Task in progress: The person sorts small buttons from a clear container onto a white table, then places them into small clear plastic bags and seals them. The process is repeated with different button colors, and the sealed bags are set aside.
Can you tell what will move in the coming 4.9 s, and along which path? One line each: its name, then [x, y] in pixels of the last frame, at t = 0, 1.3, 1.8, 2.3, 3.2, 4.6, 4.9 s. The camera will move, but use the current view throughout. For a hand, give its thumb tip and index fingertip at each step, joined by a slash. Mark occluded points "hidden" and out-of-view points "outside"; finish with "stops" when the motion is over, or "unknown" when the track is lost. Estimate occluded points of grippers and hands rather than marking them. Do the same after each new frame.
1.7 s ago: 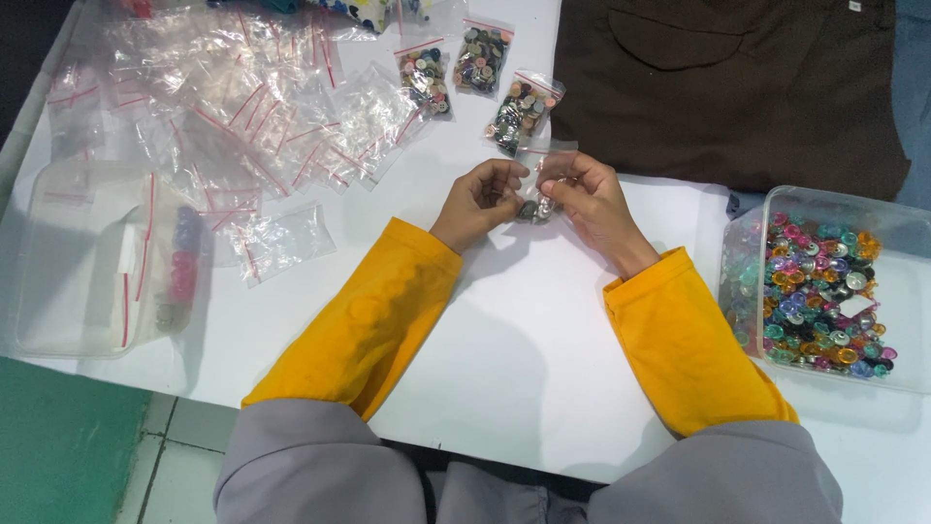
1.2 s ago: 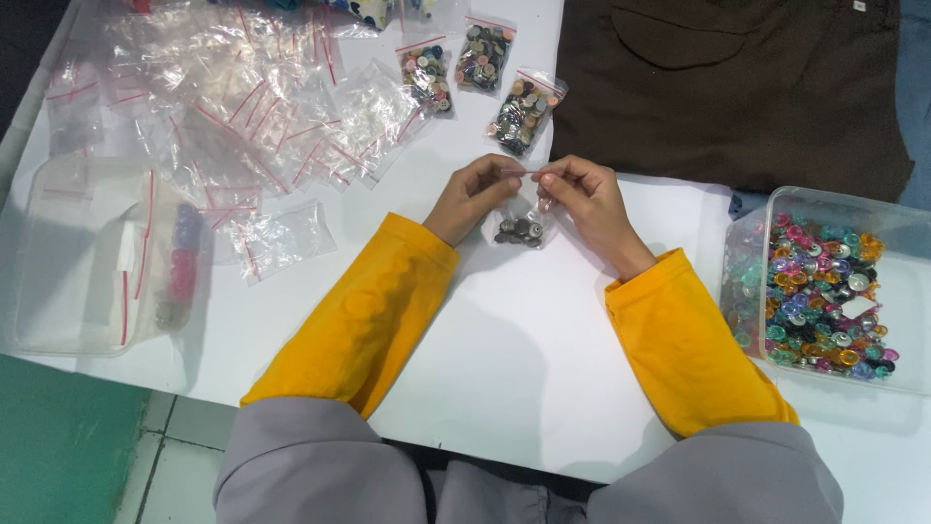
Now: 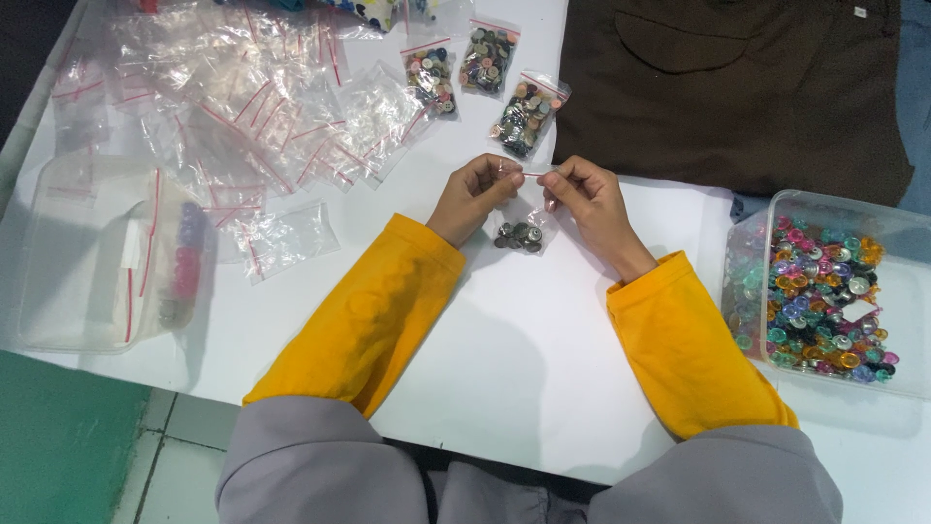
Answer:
small zip bag of dark silvery buttons: [522, 214] [522, 214] [532, 201] [527, 185] [442, 200] [105, 250] [107, 252]
left hand: [522, 178]/[519, 175] [515, 168]/[512, 185] [534, 193]/[527, 167] [525, 187]/[522, 167] [451, 228]/[444, 209] [120, 295]/[122, 295] [129, 298]/[118, 292]
right hand: [546, 172]/[544, 187] [547, 171]/[544, 188] [564, 162]/[558, 178] [521, 203]/[526, 183] [452, 220]/[451, 211] [114, 203]/[101, 215] [124, 183]/[116, 206]

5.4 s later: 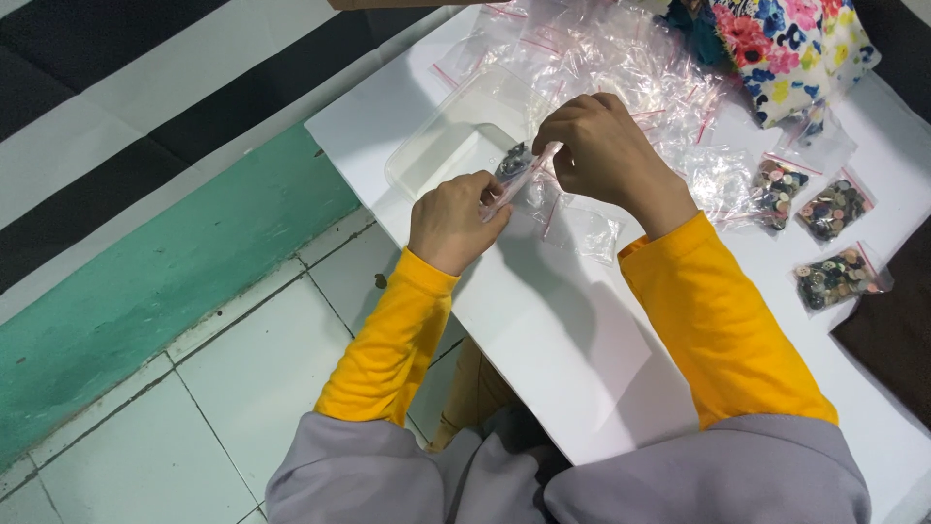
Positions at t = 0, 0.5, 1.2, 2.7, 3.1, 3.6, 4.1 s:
left hand: [506, 209]/[494, 200] [599, 249]/[599, 237] [740, 363]/[733, 344] outside outside outside outside
right hand: [572, 155]/[540, 158] [614, 193]/[596, 176] [762, 359]/[762, 347] outside outside outside outside

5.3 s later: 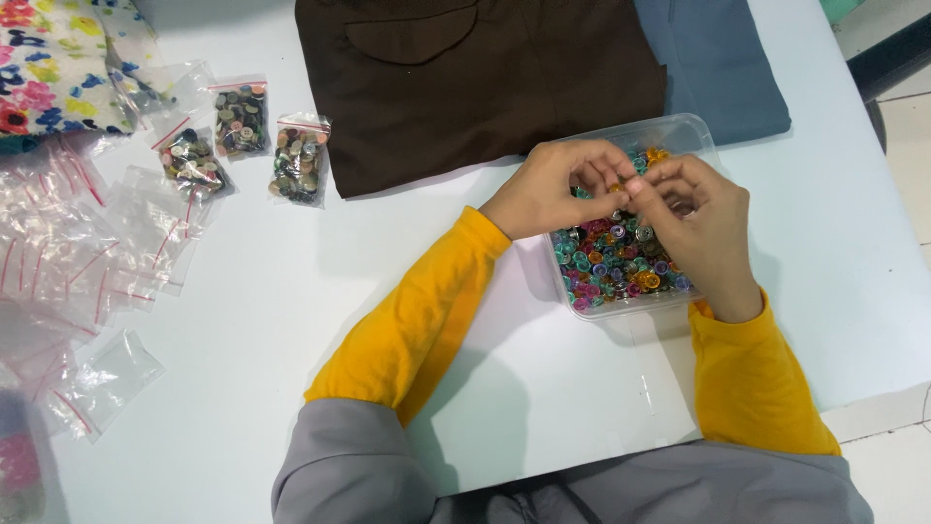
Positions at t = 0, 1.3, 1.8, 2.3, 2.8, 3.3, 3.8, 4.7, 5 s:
orange translucent button: [617, 189] [482, 223] [388, 275] [396, 261] [399, 254] [397, 259] [401, 257] [410, 253] [410, 253]
left hand: [627, 200]/[633, 175] [489, 225]/[486, 215] [390, 285]/[387, 269] [401, 269]/[396, 254] [403, 264]/[398, 248] [403, 269]/[397, 252] [415, 291]/[391, 269] [584, 252]/[586, 240] [580, 227]/[591, 207]
right hand: [629, 183]/[641, 181] [546, 251]/[551, 247] [426, 277]/[417, 265] [431, 261]/[424, 246] [439, 256]/[428, 241] [435, 258]/[425, 242] [426, 322]/[419, 308] [615, 272]/[614, 259] [630, 236]/[622, 224]

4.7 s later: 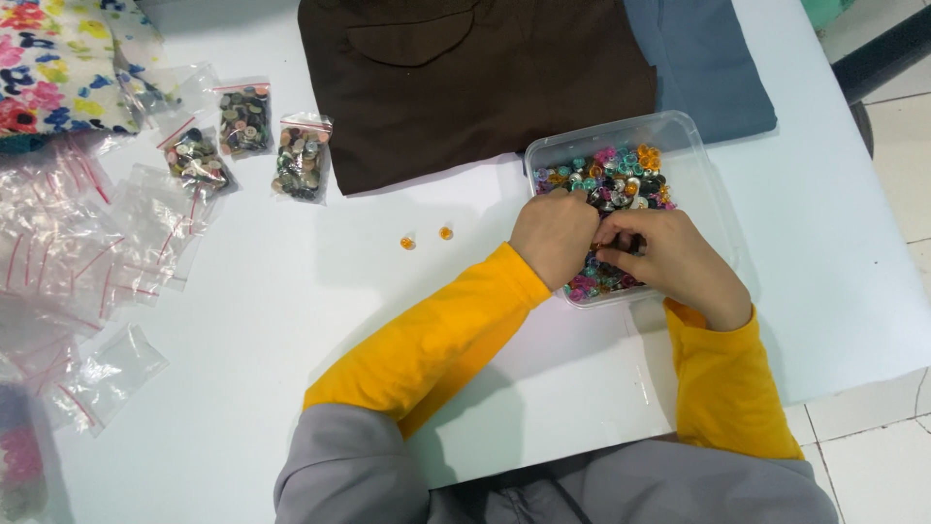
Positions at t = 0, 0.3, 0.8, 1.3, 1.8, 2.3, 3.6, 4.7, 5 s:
orange translucent button: hidden hidden hidden hidden [589, 193] [570, 204] hidden hidden [321, 260]
orange translucent button: hidden hidden hidden hidden hidden hidden [366, 249] [437, 224] [441, 227]
left hand: [574, 241]/[575, 230] [569, 217]/[579, 197] [596, 217]/[611, 191] [584, 195]/[598, 187] [591, 205]/[593, 190] [571, 218]/[578, 201] [323, 278]/[321, 261] [319, 272]/[316, 254] [333, 277]/[313, 249]
right hand: [602, 258]/[601, 245] [616, 222]/[608, 211] [608, 218]/[601, 202] [621, 208]/[604, 184] [593, 264]/[587, 245] [608, 215]/[597, 206] [350, 260]/[343, 252] [418, 241]/[402, 228] [404, 244]/[396, 228]

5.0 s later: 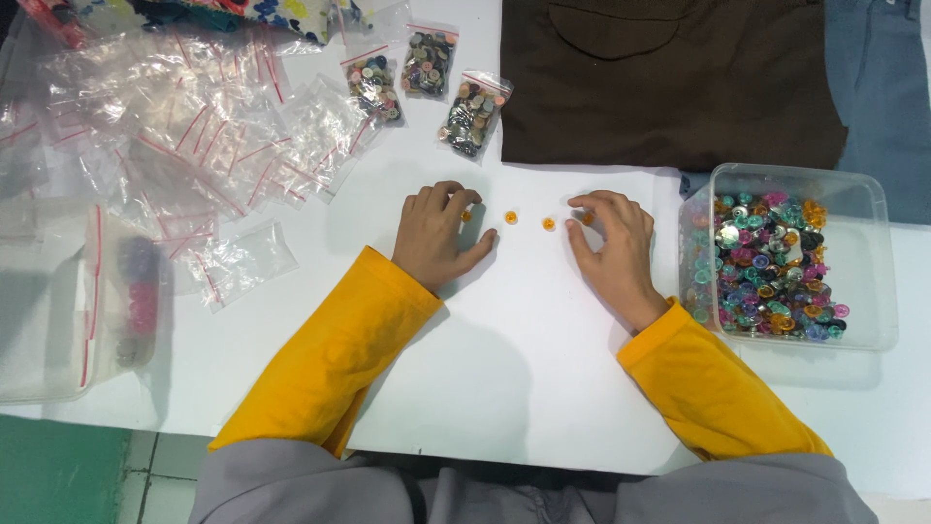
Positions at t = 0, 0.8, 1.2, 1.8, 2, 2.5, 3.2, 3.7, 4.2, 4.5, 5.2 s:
orange translucent button: hidden hidden hidden hidden hidden hidden hidden [799, 208] [812, 197] [806, 203] [631, 241]
orange translucent button: hidden hidden hidden hidden hidden hidden hidden [767, 256] [815, 215] [800, 221] [669, 241]
left hand: [490, 234]/[476, 203] [507, 234]/[508, 206] [657, 284]/[670, 260] [739, 260]/[764, 205] [741, 255]/[756, 217] [790, 234]/[784, 211] [791, 220]/[807, 202] [796, 220]/[807, 203] [809, 207]/[831, 177] [812, 211]/[823, 195] [631, 250]/[645, 233]
right hand: [572, 224]/[570, 207] [559, 233]/[559, 214] [657, 295]/[657, 285] [791, 255]/[798, 205] [790, 255]/[789, 213] [823, 238]/[820, 198] [826, 245]/[815, 219] [771, 272]/[774, 253] [815, 221]/[817, 205] [786, 227]/[797, 216] [649, 306]/[649, 306]

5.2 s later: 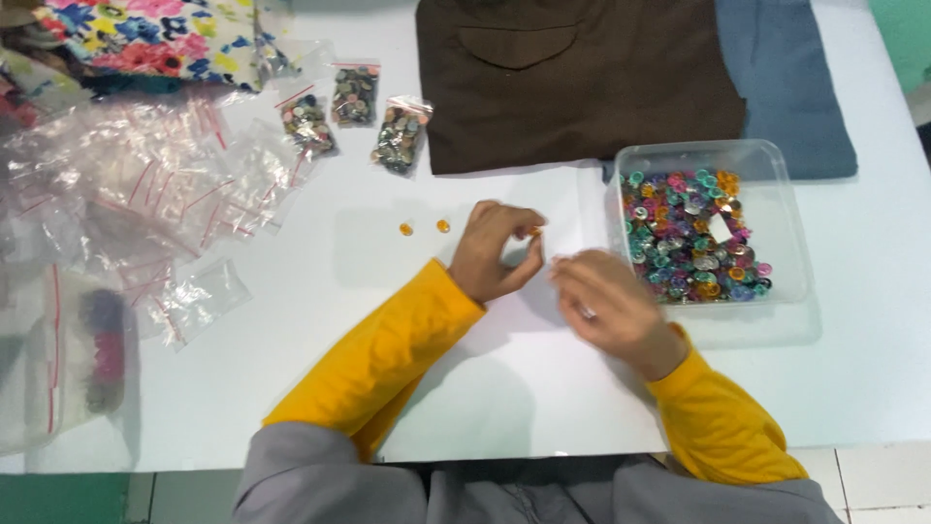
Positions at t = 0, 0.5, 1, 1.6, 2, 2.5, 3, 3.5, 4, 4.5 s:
orange translucent button: [535, 230] [480, 247] [479, 238] [490, 229] stops
orange translucent button: [580, 226] [509, 249] [518, 233] [530, 227] stops
left hand: [538, 239]/[544, 221] [482, 257]/[483, 242] [487, 249]/[474, 207] [497, 234]/[490, 213] [502, 240]/[492, 208] [494, 241]/[493, 212] [499, 248]/[499, 206] [664, 218]/[679, 195] [645, 215]/[657, 203] [643, 212]/[652, 206]
right hand: [552, 288]/[549, 287] [511, 253]/[508, 246] [509, 246]/[516, 207] [518, 223]/[517, 213] [520, 233]/[518, 208] [530, 237]/[517, 210] [530, 240]/[519, 217] [695, 208]/[674, 180] [664, 225]/[672, 214] [669, 220]/[670, 225]

